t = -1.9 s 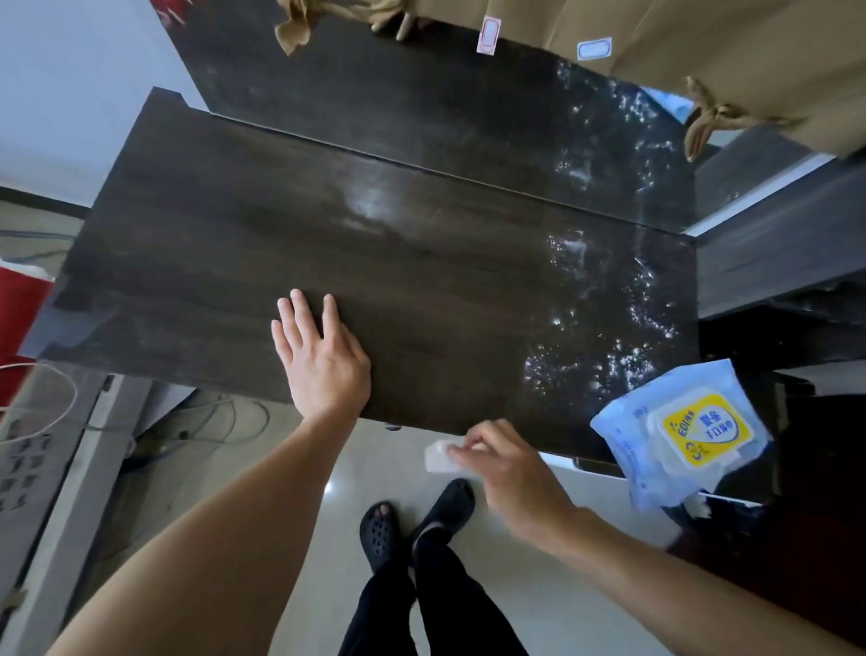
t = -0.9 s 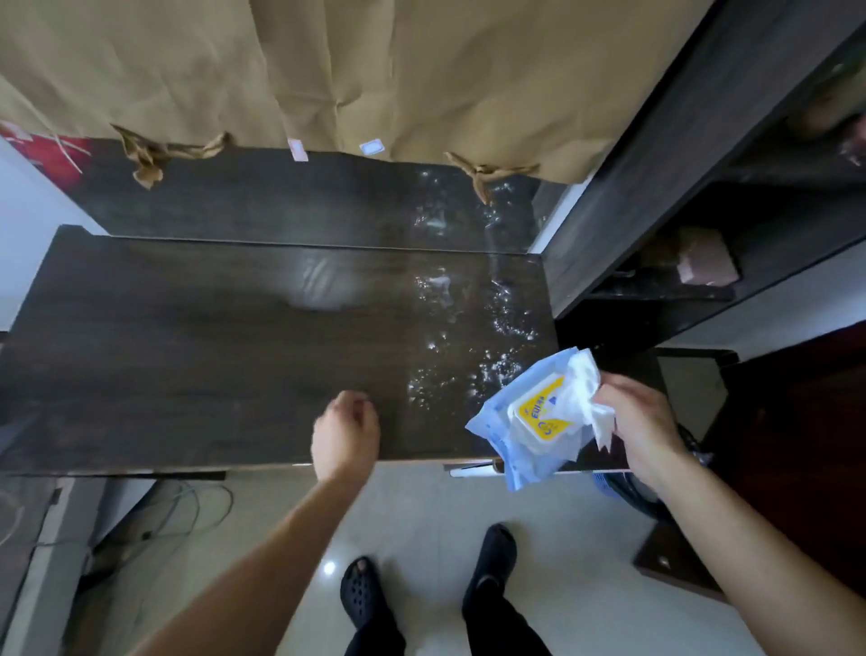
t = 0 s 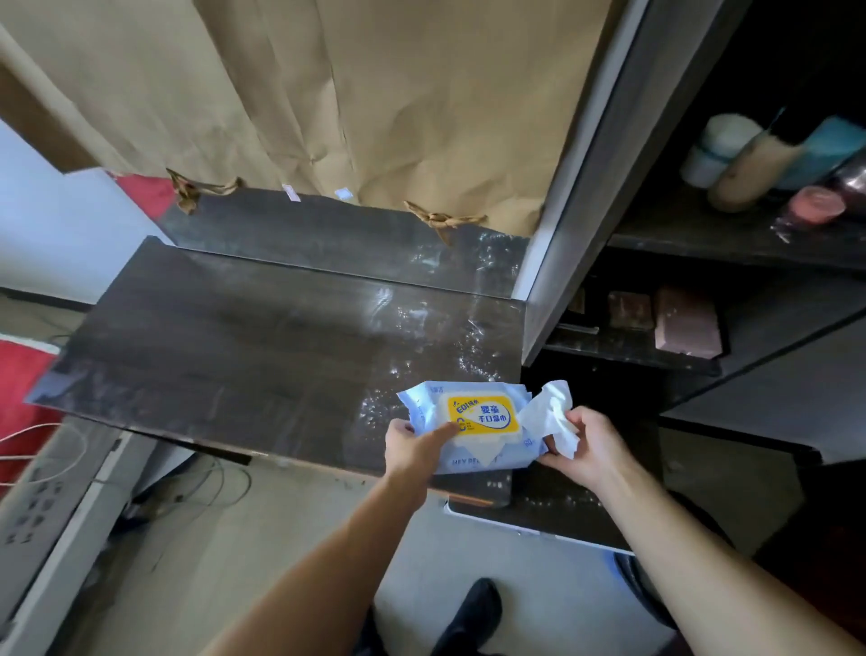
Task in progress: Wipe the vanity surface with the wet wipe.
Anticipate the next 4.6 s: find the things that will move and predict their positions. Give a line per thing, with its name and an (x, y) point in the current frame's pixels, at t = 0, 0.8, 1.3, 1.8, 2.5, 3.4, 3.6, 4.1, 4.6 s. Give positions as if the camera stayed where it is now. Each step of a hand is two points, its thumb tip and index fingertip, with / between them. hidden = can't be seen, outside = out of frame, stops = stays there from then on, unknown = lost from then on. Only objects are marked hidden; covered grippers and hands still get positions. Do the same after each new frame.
white wet wipe: (552, 417) (344, 321) (352, 319) (432, 290) (391, 300) (358, 429) (368, 375) (411, 443) (445, 294)
blue wet wipes pack with yellow label: (474, 425) (194, 355) (190, 371) (175, 369) stops
left hand: (463, 425)/(432, 430) (160, 354)/(169, 354) (157, 354)/(144, 332) (286, 411)/(300, 391) (282, 415)/(295, 382) (283, 411)/(297, 385) (285, 411)/(296, 386) (292, 412)/(302, 392) (334, 413)/(338, 392)
right hand: (561, 423)/(553, 420) (344, 319)/(351, 315) (357, 321)/(356, 315) (440, 298)/(440, 294) (406, 315)/(397, 309) (380, 438)/(364, 434) (389, 392)/(371, 381) (431, 456)/(414, 452) (463, 308)/(458, 302)

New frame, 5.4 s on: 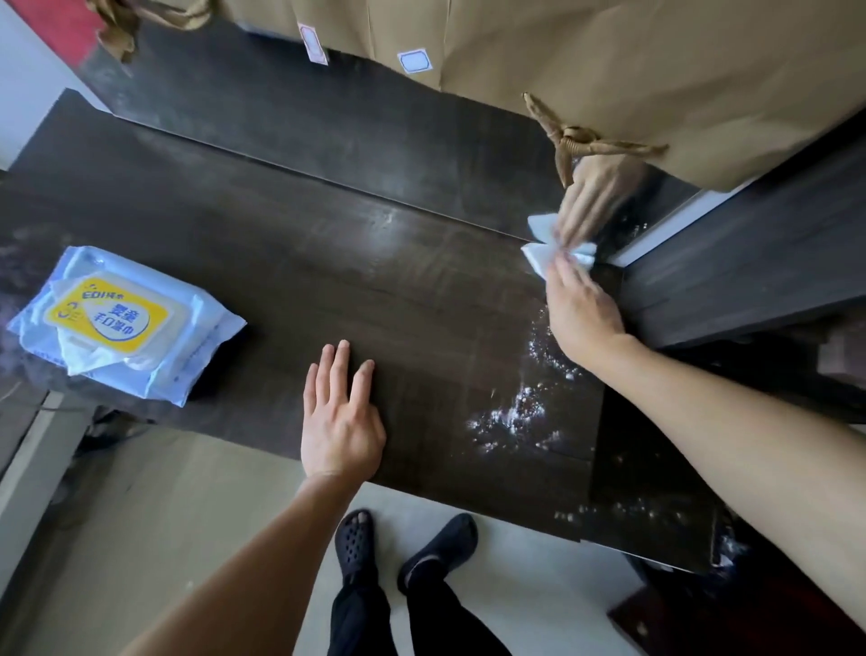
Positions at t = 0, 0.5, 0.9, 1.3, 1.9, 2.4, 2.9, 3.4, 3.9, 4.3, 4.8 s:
white wet wipe: (545, 258) (575, 275) (585, 266) (553, 367) (524, 399) (497, 417) (486, 432) (556, 483) (526, 502) (520, 472) (542, 340)
right hand: (567, 291)/(561, 270) (589, 296)/(587, 289) (601, 270)/(597, 270) (584, 381)/(563, 378) (548, 409)/(536, 412) (509, 423)/(501, 427) (499, 446)/(485, 446) (566, 501)/(556, 502) (539, 522)/(524, 515) (531, 487)/(521, 489) (557, 361)/(543, 356)

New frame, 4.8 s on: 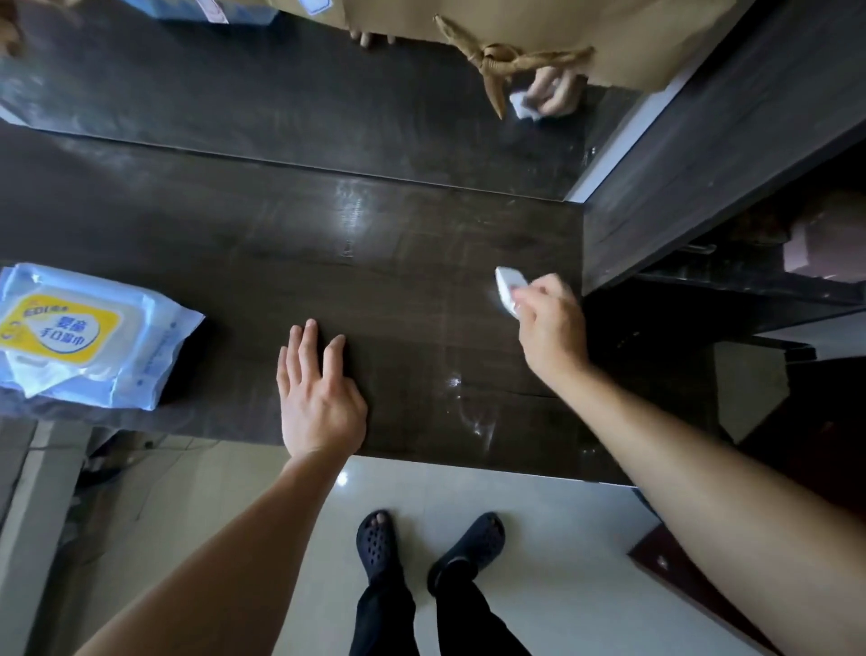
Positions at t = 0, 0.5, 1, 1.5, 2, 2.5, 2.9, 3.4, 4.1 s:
white wet wipe: (510, 288) (476, 215) (435, 471) (422, 474) (489, 571) (679, 533) (643, 332) (586, 349) (555, 405)
left hand: (334, 378)/(332, 343) (335, 378)/(333, 344) (335, 379)/(333, 346) (336, 380)/(333, 346) (335, 383)/(337, 352) (507, 439)/(502, 405) (524, 417)/(509, 382) (529, 409)/(507, 378) (530, 409)/(509, 378)
right hand: (528, 306)/(515, 304) (491, 225)/(482, 230) (446, 467)/(445, 474) (439, 479)/(416, 483) (508, 577)/(486, 569) (682, 542)/(670, 523) (648, 329)/(645, 332) (598, 356)/(593, 358) (578, 408)/(566, 406)

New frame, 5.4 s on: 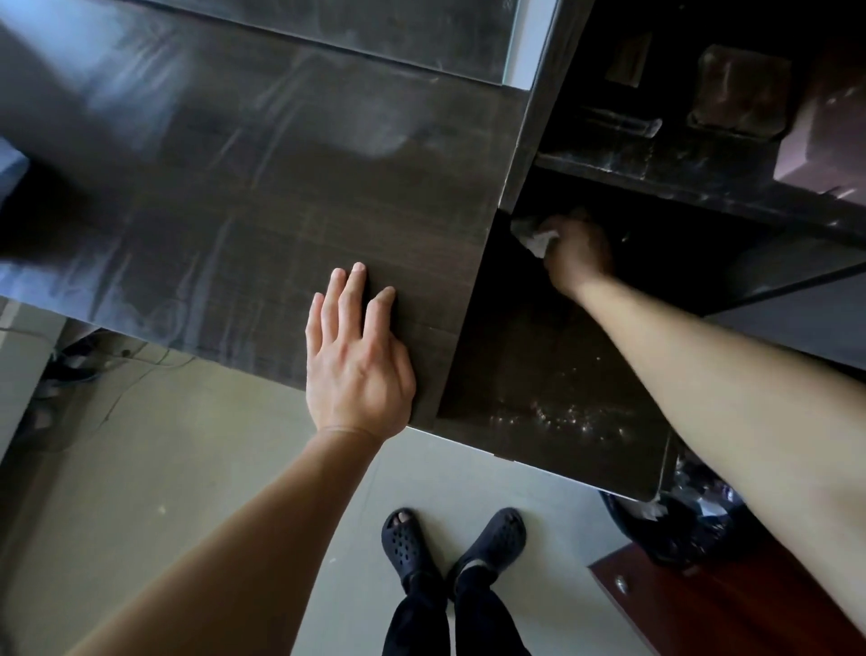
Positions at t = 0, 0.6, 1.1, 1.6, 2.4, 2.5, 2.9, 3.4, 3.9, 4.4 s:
white wet wipe: (532, 237) (521, 328) (489, 372) (530, 319) (592, 237) (600, 227) (576, 254) (536, 382) (535, 427) (624, 228)
left hand: (387, 330)/(381, 294) (383, 334)/(381, 295) (384, 335)/(381, 295) (387, 334)/(382, 296) (460, 323)/(437, 273) stops
right hand: (542, 233)/(541, 226) (524, 335)/(516, 317) (507, 383)/(499, 377) (473, 370)/(468, 359) unknown

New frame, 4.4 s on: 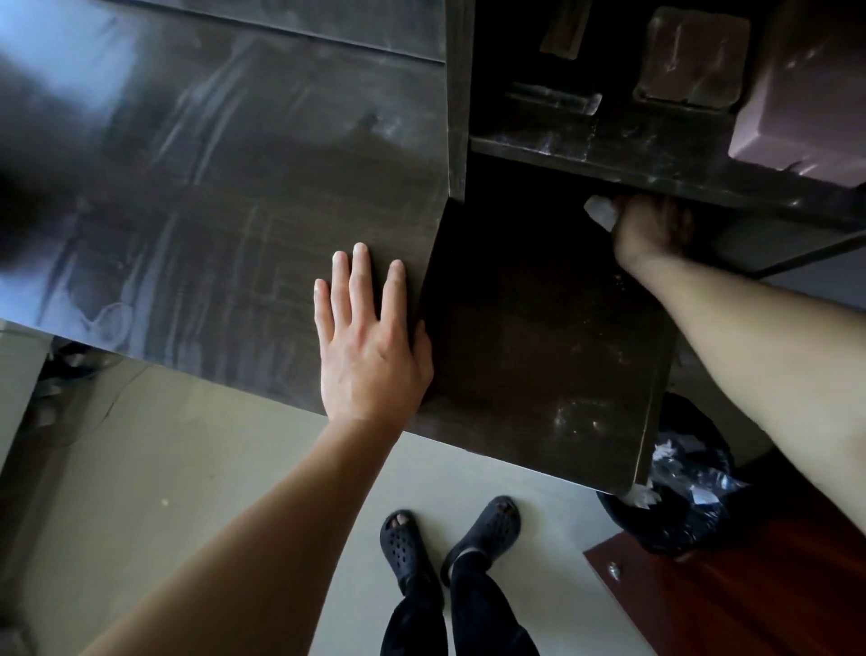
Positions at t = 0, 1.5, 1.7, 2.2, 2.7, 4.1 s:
white wet wipe: (601, 211) (562, 318) (528, 466) (574, 389) (616, 318) (500, 440)
right hand: (612, 205)/(629, 203) (589, 339)/(556, 323) (531, 473)/(533, 483) (632, 216)/(634, 215) (638, 322)/(629, 308) (522, 461)/(499, 436)

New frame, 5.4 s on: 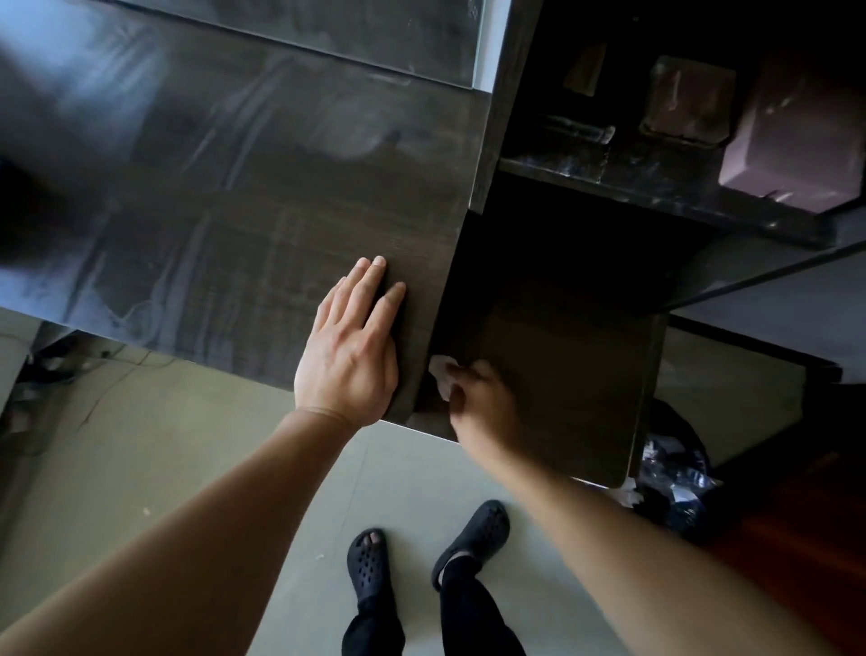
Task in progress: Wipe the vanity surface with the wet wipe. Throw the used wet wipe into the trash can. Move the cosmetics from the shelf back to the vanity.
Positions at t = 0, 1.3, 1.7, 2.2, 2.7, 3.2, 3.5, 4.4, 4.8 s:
white wet wipe: (442, 375) (616, 567) (664, 525) (636, 495) (636, 495) (636, 495) (636, 495) hidden hidden
left hand: (377, 328)/(389, 286) (536, 453)/(547, 422) (681, 483)/(674, 478) (640, 462)/(631, 457) (655, 475)/(655, 469) (688, 425)/(698, 405) (663, 296)/(671, 268) (676, 136)/(734, 59) (674, 156)/(701, 92)
right hand: (456, 396)/(441, 374) (638, 596)/(637, 590) (700, 553)/(693, 544) (662, 525)/(663, 517) (684, 521)/(687, 511) (785, 520)/(792, 479) outside (821, 231)/(850, 203) (820, 205)/(777, 244)

